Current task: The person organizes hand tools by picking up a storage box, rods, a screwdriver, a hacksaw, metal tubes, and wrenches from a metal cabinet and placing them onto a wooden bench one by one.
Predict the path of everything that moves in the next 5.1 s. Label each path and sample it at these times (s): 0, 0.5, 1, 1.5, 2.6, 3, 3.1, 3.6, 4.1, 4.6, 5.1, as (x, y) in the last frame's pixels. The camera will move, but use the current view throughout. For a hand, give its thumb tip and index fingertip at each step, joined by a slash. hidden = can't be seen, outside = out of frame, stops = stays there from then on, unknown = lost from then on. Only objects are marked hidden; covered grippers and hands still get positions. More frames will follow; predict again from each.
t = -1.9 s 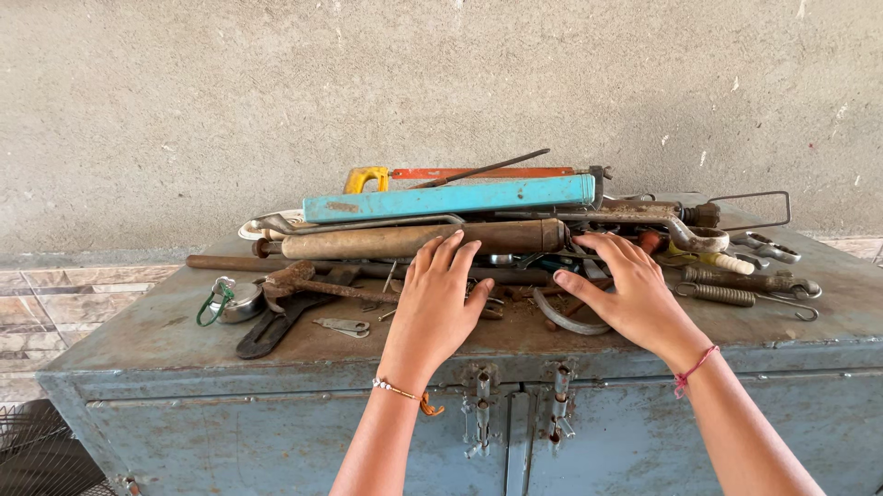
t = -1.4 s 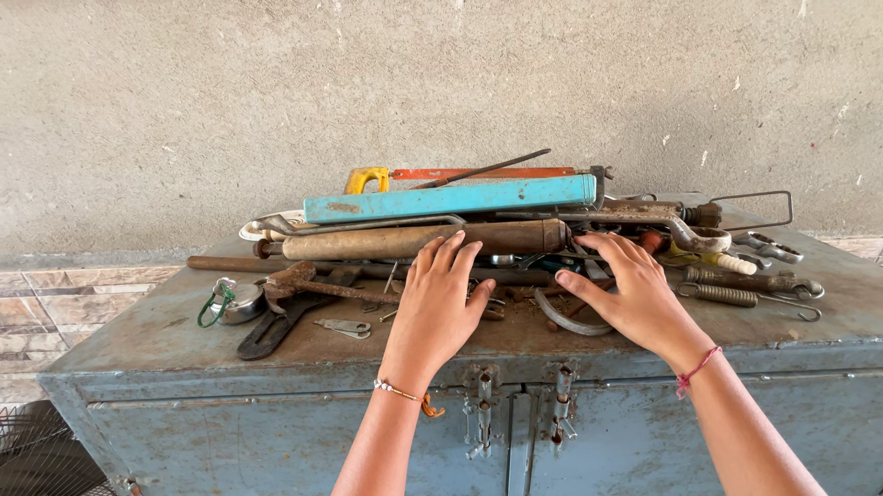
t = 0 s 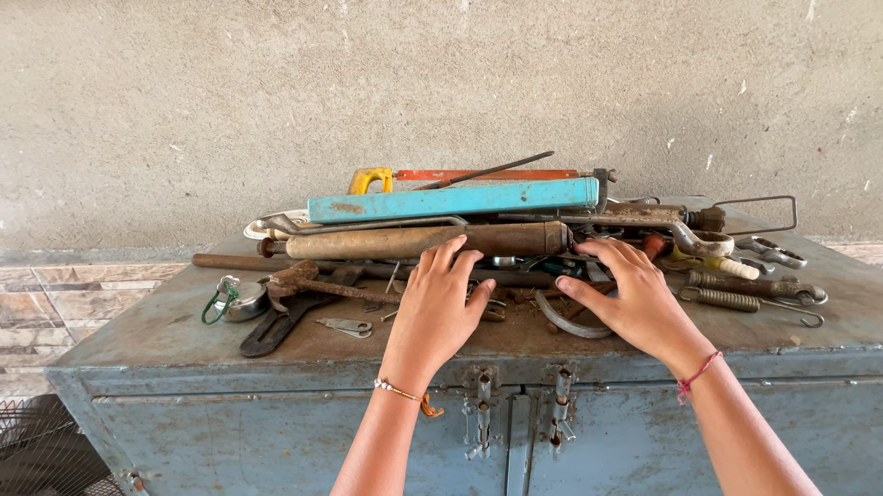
left hand: (491, 283)/(475, 255) (500, 296)/(478, 254) (505, 314)/(479, 274) (500, 332)/(479, 291) (470, 345)/(455, 295) (487, 251)/(461, 206) (496, 218)/(469, 174) (372, 200)/(345, 172) (400, 230)/(383, 206) (363, 247)/(348, 210) (341, 242)/(332, 258)
right hand: (562, 286)/(584, 246) (556, 285)/(579, 246) (547, 306)/(575, 258) (545, 321)/(575, 261) (574, 346)/(599, 295) (547, 259)/(571, 208) (530, 228)/(558, 181) (574, 196)/(601, 169) (537, 244)/(520, 192) (578, 241)/(581, 213) (617, 219)/(611, 229)

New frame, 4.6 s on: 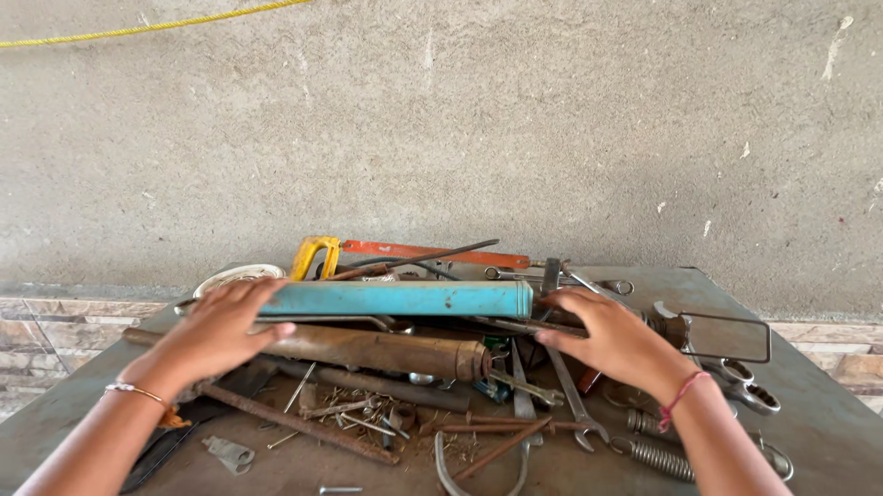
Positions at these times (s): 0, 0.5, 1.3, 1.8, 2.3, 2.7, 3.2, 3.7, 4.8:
long turquoise metal storage box: (379, 299) (379, 299) (388, 287) (406, 286) (409, 261) (411, 269) (422, 274) (426, 248) (445, 284)
left hand: (296, 327)/(291, 278) (268, 324)/(262, 338) (246, 270)/(218, 267) (262, 255)/(246, 269) (255, 250)/(229, 247) (256, 261)/(237, 234) (275, 270)/(268, 242) (276, 257)/(253, 226) (290, 317)/(238, 259)
right hand: (538, 336)/(551, 294) (586, 312)/(583, 319) (520, 276)/(540, 276) (534, 288)/(547, 276) (545, 270)/(556, 235) (556, 303)/(557, 240) (558, 311)/(567, 245) (574, 283)/(588, 215) (624, 316)/(628, 230)

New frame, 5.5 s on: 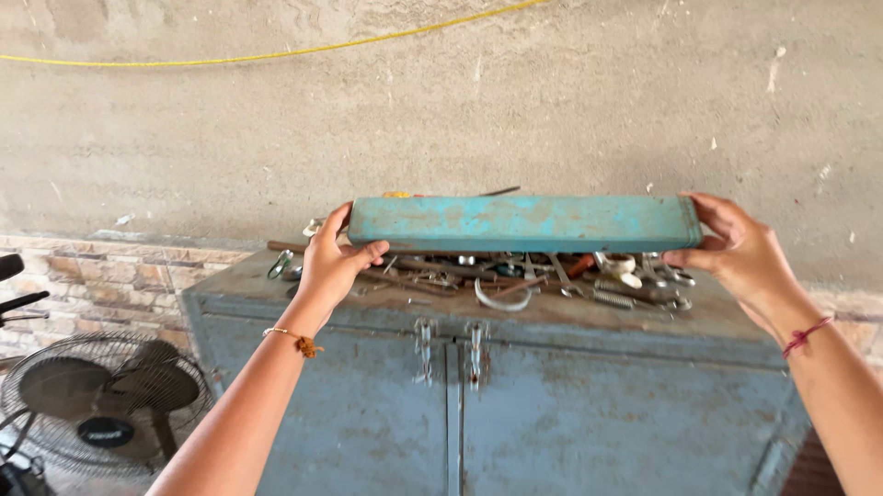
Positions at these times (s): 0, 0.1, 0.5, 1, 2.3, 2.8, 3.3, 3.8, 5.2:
long turquoise metal storage box: (521, 223) (531, 229) (618, 289) outside outside outside outside outside outside
left hand: (386, 246)/(359, 206) (385, 253)/(356, 209) (403, 303)/(363, 242) (571, 368)/(492, 262) outside outside outside outside outside
right hand: (670, 257)/(681, 198) (687, 264)/(698, 198) (846, 343)/(864, 249) outside outside outside outside outside outside

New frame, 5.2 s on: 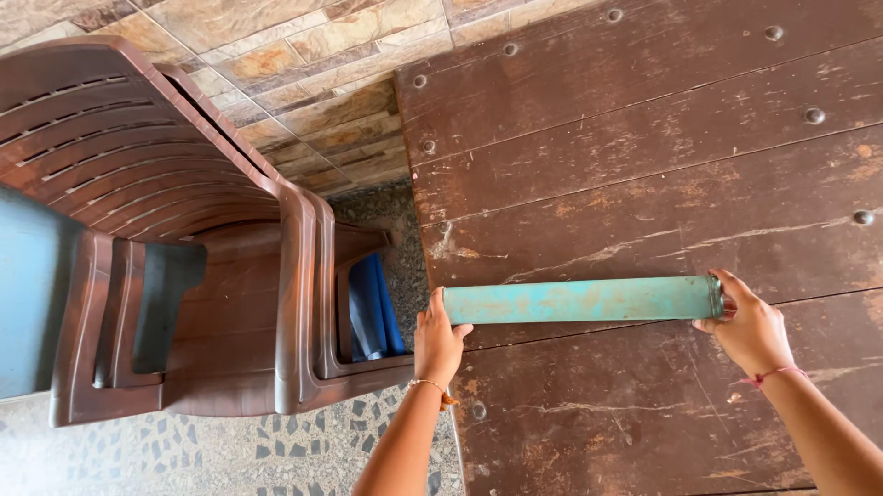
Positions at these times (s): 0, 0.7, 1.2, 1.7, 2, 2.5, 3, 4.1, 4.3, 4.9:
left hand: (471, 328)/(439, 288) (470, 241)/(446, 206) outside outside unknown
right hand: (696, 326)/(713, 269) (641, 200)/(656, 163) (23, 279)/(171, 113) unknown

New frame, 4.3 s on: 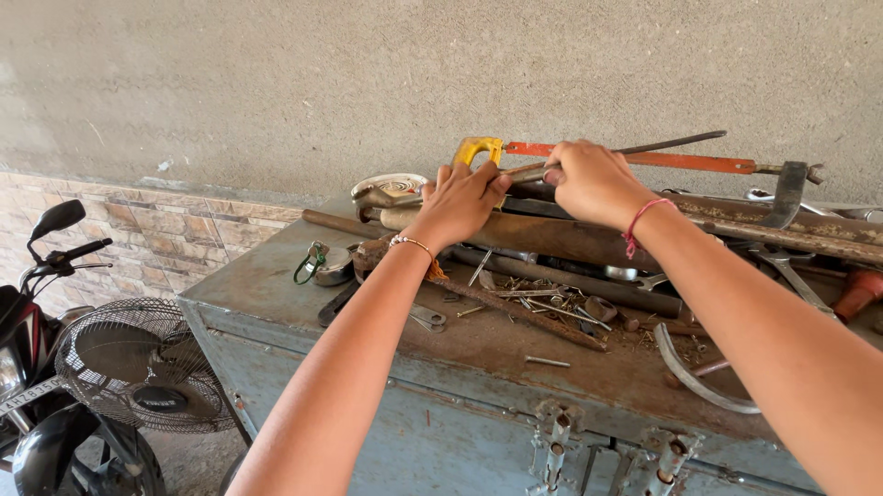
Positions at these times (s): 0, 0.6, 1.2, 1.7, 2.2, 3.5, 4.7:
double-ended offset ring wrench: (516, 179) (510, 120) (661, 126) outside hidden hidden hidden
left hand: (507, 180)/(496, 179) (533, 128)/(485, 143) (686, 137)/(598, 139) outside outside unknown
right hand: (549, 176)/(553, 170) (582, 130)/(588, 118) (747, 130)/(727, 118) outside outside unknown

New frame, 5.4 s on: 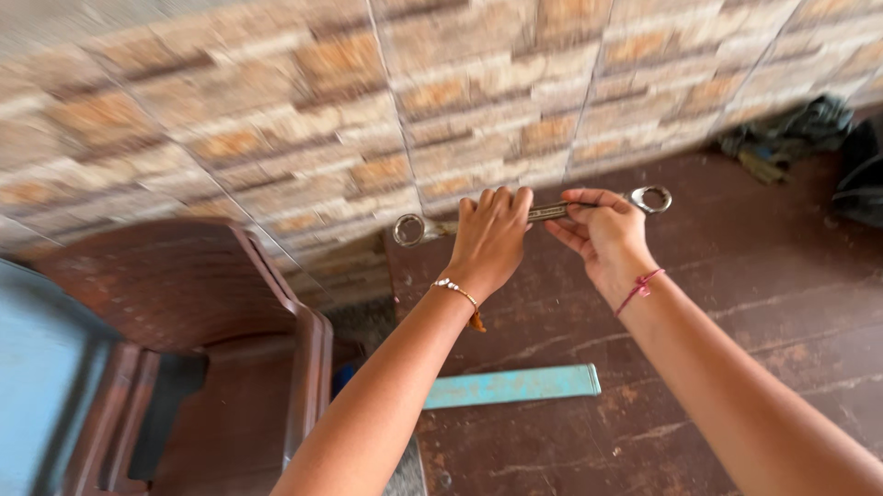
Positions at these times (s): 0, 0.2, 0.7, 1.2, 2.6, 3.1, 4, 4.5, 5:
double-ended offset ring wrench: (533, 215) (524, 246) (496, 294) (484, 323) (514, 333) (514, 333) (514, 333) (514, 333) hidden
left hand: (526, 222)/(523, 207) (512, 255)/(515, 243) (476, 311)/(488, 291) (469, 338)/(479, 318) (497, 234)/(470, 202) (384, 200)/(371, 145) unknown
right hand: (574, 206)/(567, 196) (560, 244)/(553, 235) (523, 297)/(517, 290) (503, 332)/(505, 321) (556, 240)/(564, 233) (480, 200)/(512, 179) unknown

